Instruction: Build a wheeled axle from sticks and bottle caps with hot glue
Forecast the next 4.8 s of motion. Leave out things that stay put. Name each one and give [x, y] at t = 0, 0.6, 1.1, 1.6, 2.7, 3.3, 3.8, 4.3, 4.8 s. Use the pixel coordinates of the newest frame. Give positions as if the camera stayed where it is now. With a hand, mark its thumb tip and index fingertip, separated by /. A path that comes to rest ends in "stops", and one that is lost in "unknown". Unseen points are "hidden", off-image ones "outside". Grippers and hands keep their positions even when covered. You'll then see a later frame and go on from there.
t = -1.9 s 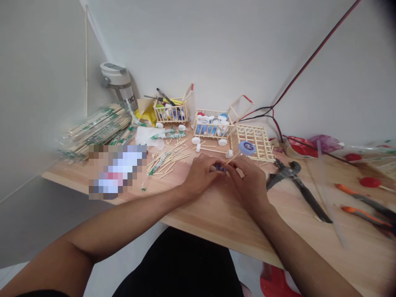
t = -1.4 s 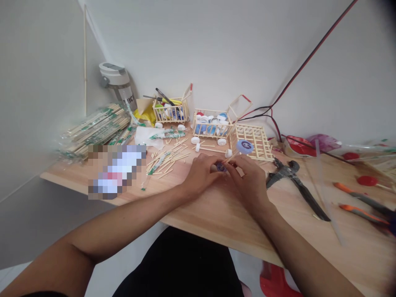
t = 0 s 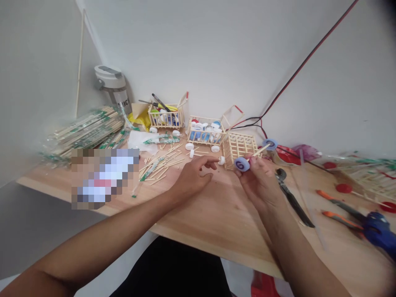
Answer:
stick axle with blue bottle-cap wheels: [257, 154] [261, 154] [244, 161] [235, 163] [211, 167] [211, 170] [211, 172] [210, 176] [208, 181]
left hand: [209, 175]/[220, 162] [217, 170]/[219, 161] [225, 177]/[221, 151] [223, 176]/[223, 153] [216, 164]/[214, 169] [215, 166]/[215, 169] [216, 169]/[217, 171] [217, 171]/[220, 171] [219, 178]/[210, 176]
right hand: [249, 157]/[244, 160] [254, 155]/[246, 157] [233, 164]/[225, 163] [224, 169]/[221, 173] [223, 173]/[215, 164] [222, 172]/[225, 179] [222, 173]/[223, 179] [230, 169]/[225, 171] [218, 177]/[212, 175]

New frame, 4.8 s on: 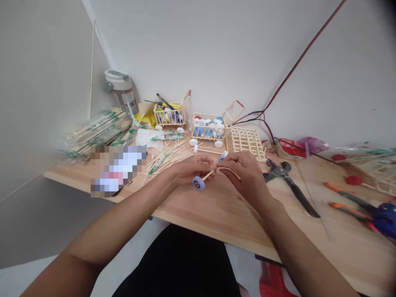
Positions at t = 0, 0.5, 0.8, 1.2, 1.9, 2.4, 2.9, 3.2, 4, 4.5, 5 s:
stick axle with blue bottle-cap wheels: [211, 172] [213, 166] [219, 158] [220, 159] [219, 162] [219, 162] [218, 161] [218, 161] [219, 162] [219, 163] [235, 152]
left hand: [221, 168]/[213, 167] [212, 156]/[212, 159] [198, 138]/[201, 138] [208, 150]/[208, 144] [208, 154]/[210, 147] [208, 153]/[207, 142] [208, 149]/[206, 154] [208, 151]/[206, 153] [208, 148]/[205, 154] [209, 153]/[206, 154] [219, 165]/[218, 165]
right hand: [221, 168]/[215, 167] [222, 168]/[222, 169] [226, 165]/[226, 166] [227, 165]/[223, 164] [226, 165]/[219, 164] [224, 165]/[219, 166] [223, 165]/[222, 166] [224, 165]/[221, 168] [224, 164]/[223, 167] [223, 165]/[222, 168] [234, 158]/[231, 159]

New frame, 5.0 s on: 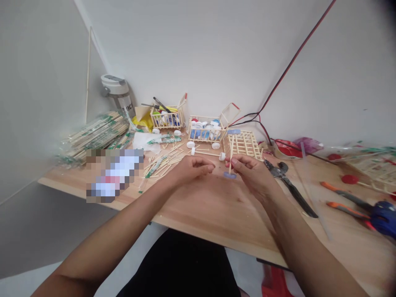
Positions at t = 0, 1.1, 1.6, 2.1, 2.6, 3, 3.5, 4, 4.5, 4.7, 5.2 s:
stick axle with blue bottle-cap wheels: [231, 154] [223, 158] [213, 165] [212, 168] [205, 168] [208, 170] [208, 167] [205, 163] [204, 163] [205, 163] [207, 164]
left hand: [216, 167]/[215, 167] [216, 163]/[216, 159] [207, 152]/[208, 148] [178, 133]/[182, 133] [177, 136]/[181, 136] [185, 149]/[191, 147] [182, 157]/[194, 155] [183, 156]/[191, 152] [187, 162]/[190, 154] [187, 162]/[191, 155] [180, 162]/[190, 150]
right hand: [231, 160]/[228, 161] [220, 164]/[220, 167] [216, 171]/[215, 175] [217, 170]/[215, 173] [215, 167]/[211, 166] [239, 167]/[243, 179] [229, 170]/[236, 181] [228, 169]/[231, 177] [229, 169]/[233, 177] [229, 169]/[225, 171] [231, 170]/[227, 171]

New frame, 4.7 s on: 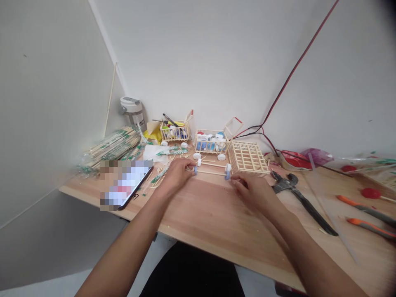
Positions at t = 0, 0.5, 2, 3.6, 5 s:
left hand: [194, 172]/[197, 166] [187, 172]/[196, 161] [164, 169]/[168, 165] [136, 152]/[132, 153] [86, 132]/[78, 134]
right hand: [235, 180]/[232, 182] [238, 181]/[234, 182] [242, 174]/[242, 172] [255, 164]/[249, 169] [254, 165]/[248, 170]

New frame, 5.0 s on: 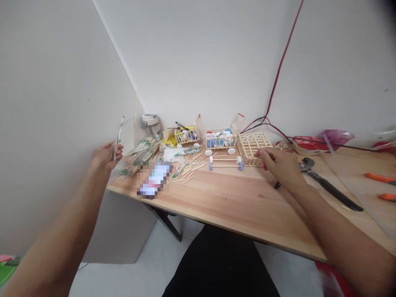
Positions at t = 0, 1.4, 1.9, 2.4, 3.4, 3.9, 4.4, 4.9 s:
pair of bamboo chopsticks: [118, 140] [252, 174] [252, 174] [256, 184] [266, 173] [269, 168] [288, 172] [282, 175]
clear green-printed chopstick wrapper: [118, 140] [252, 174] [252, 174] [256, 184] [266, 173] [260, 176] [185, 132] hidden
left hand: [125, 142]/[120, 144] [239, 185]/[235, 188] [225, 176]/[225, 180] unknown
right hand: [260, 152]/[256, 157] [265, 149]/[258, 153] [268, 151]/[263, 157] [262, 154]/[257, 161] [273, 149]/[265, 160] [286, 144]/[271, 152] [323, 144]/[310, 152] [309, 143]/[295, 153]

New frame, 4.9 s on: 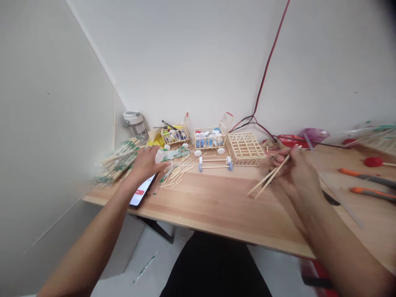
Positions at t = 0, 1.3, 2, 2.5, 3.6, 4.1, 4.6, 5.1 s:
pair of bamboo chopsticks: [271, 176] [270, 177] [268, 182] [276, 180] [267, 192] [300, 179] [283, 180] [274, 181]
pair of bamboo chopsticks: hidden hidden hidden hidden [251, 165] [276, 167] [259, 175] [254, 175]
clear green-printed chopstick wrapper: hidden hidden hidden hidden [248, 171] [237, 184] [129, 135] hidden
left hand: [167, 162]/[160, 149] [163, 145]/[163, 141] [121, 155]/[118, 153] unknown
right hand: [295, 143]/[283, 154] [292, 140]/[282, 154] [277, 145]/[268, 157] [262, 153]/[255, 155] [248, 159]/[237, 166] [312, 139]/[301, 150] [283, 142]/[272, 151] [277, 143]/[267, 155]

